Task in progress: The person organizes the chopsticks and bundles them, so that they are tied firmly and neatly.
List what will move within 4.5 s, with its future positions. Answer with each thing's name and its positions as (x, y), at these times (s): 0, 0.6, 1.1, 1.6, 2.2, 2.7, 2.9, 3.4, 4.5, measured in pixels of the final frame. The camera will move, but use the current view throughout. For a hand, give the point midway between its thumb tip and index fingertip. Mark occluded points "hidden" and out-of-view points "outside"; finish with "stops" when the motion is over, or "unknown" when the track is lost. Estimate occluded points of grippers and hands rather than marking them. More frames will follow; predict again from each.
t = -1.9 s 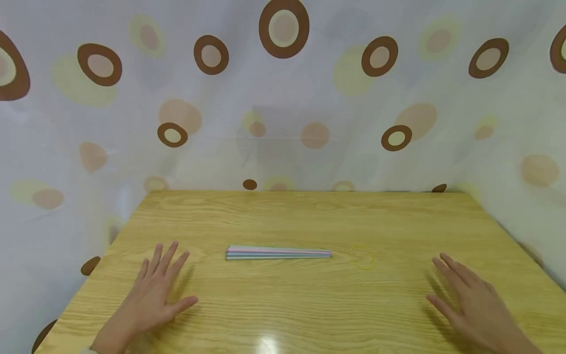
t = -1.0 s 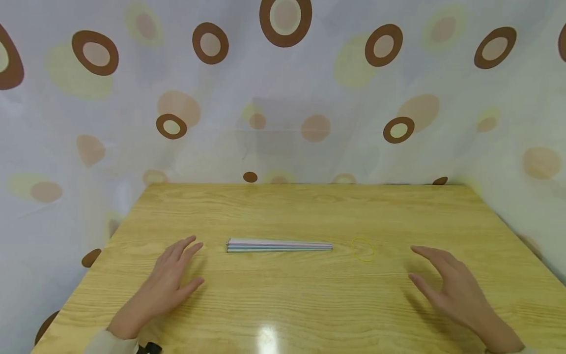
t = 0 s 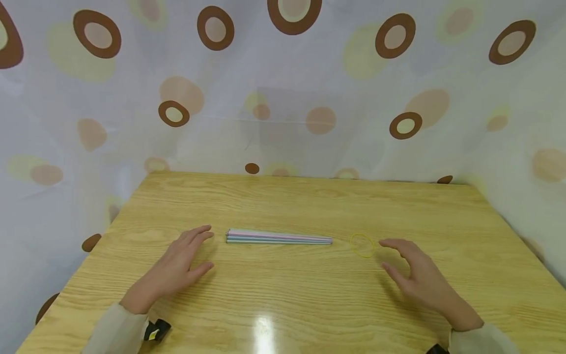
left hand: (223, 244) (231, 243) (235, 242) (238, 237) (239, 234) (242, 232) stops
right hand: (383, 250) (370, 247) (363, 243) (356, 234) (348, 231) (341, 230) (335, 230) (328, 235) (328, 231)

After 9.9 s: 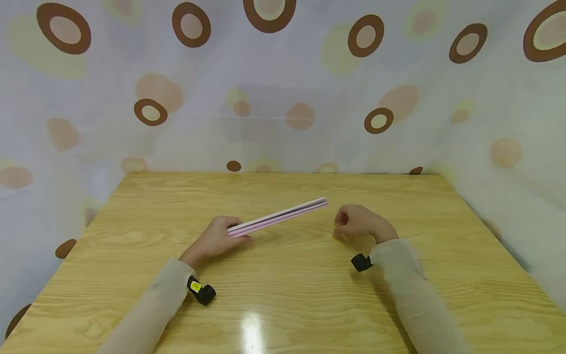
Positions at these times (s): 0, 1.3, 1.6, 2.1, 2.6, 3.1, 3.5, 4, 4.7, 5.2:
bundle of pastel chopsticks: (277, 217) (277, 219) (276, 219) (276, 219) (278, 219) (280, 222) (279, 218) (274, 209) (268, 202) (271, 202)
yellow rubber band: hidden (332, 199) (333, 200) (334, 194) (318, 202) (313, 211) (314, 215) (309, 205) (295, 201) (311, 213)
right hand: (341, 224) (338, 192) (338, 194) (331, 192) (318, 199) (312, 207) (310, 208) (312, 205) (299, 206) (307, 200)

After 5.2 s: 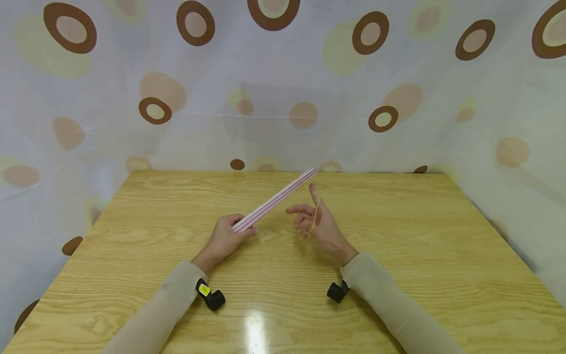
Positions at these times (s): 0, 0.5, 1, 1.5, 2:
bundle of pastel chopsticks: (274, 201) (281, 208) (283, 211) stops
yellow rubber band: (315, 211) (337, 211) (347, 211) (336, 215) (320, 209)
left hand: (264, 227) (266, 227) (255, 218) stops
right hand: (310, 199) (332, 192) (338, 190) (323, 200) (312, 204)

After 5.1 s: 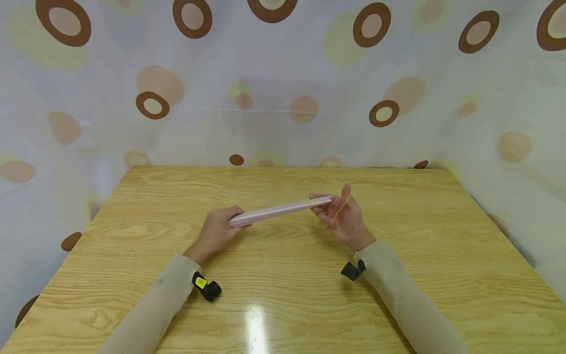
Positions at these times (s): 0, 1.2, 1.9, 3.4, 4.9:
yellow rubber band: (340, 206) (313, 214) (309, 209) stops
right hand: (335, 189) (319, 210) (318, 206) (309, 212) (313, 210)

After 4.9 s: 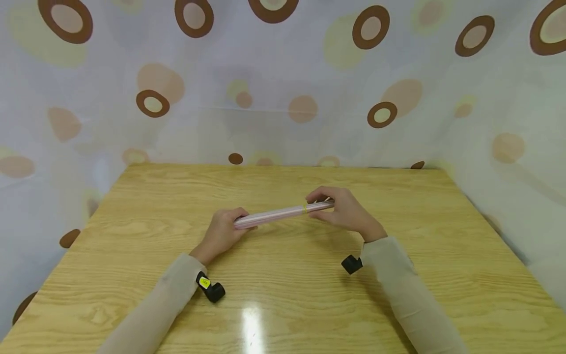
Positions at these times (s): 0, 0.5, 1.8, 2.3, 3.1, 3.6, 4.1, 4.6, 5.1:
bundle of pastel chopsticks: (285, 213) (283, 220) (288, 223) (293, 227) (294, 223) (293, 224) (300, 226) (298, 225) (305, 232)
yellow rubber band: (305, 209) (306, 216) (305, 221) (303, 225) (304, 221) (303, 221) (303, 225) (302, 224) hidden
left hand: (261, 222) (263, 225) (266, 228) (272, 231) (274, 233) (273, 232) (278, 235) (278, 233) (283, 237)
right hand: (312, 209) (311, 215) (308, 220) (302, 226) (308, 220) (304, 221) (298, 227) (304, 224) (291, 235)

